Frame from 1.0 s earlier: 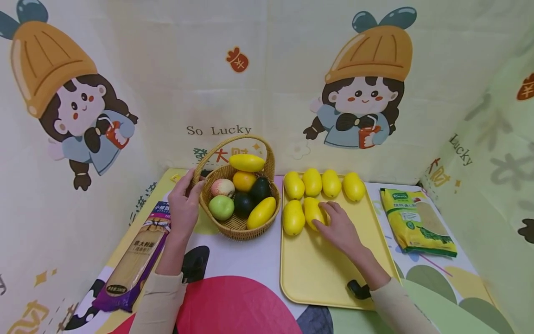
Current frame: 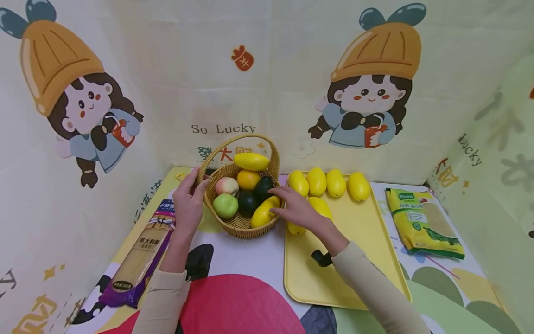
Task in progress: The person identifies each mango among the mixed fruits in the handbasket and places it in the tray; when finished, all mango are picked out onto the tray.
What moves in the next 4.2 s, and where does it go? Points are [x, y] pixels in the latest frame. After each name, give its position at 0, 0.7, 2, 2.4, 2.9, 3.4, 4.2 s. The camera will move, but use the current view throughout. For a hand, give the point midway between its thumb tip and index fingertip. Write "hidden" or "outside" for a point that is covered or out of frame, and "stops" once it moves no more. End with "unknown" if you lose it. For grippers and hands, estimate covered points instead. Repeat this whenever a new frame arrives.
yellow mango: [265, 212] [260, 215] [263, 212] [278, 203] [309, 195] [342, 201] [343, 215]
right hand: [269, 202] [258, 211] [264, 211] [284, 204] [314, 197] [349, 202] [349, 215]

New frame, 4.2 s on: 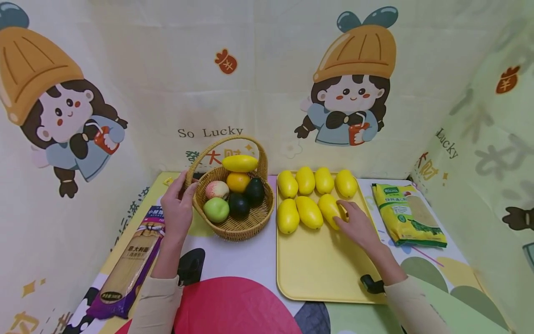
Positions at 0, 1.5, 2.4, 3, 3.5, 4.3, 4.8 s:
yellow mango: [240, 163] [240, 163] [235, 163] [234, 167] [236, 172] [261, 182] [284, 189]
right hand: [337, 211] [264, 185] [234, 161] [235, 166] [237, 172] [262, 183] [287, 190]

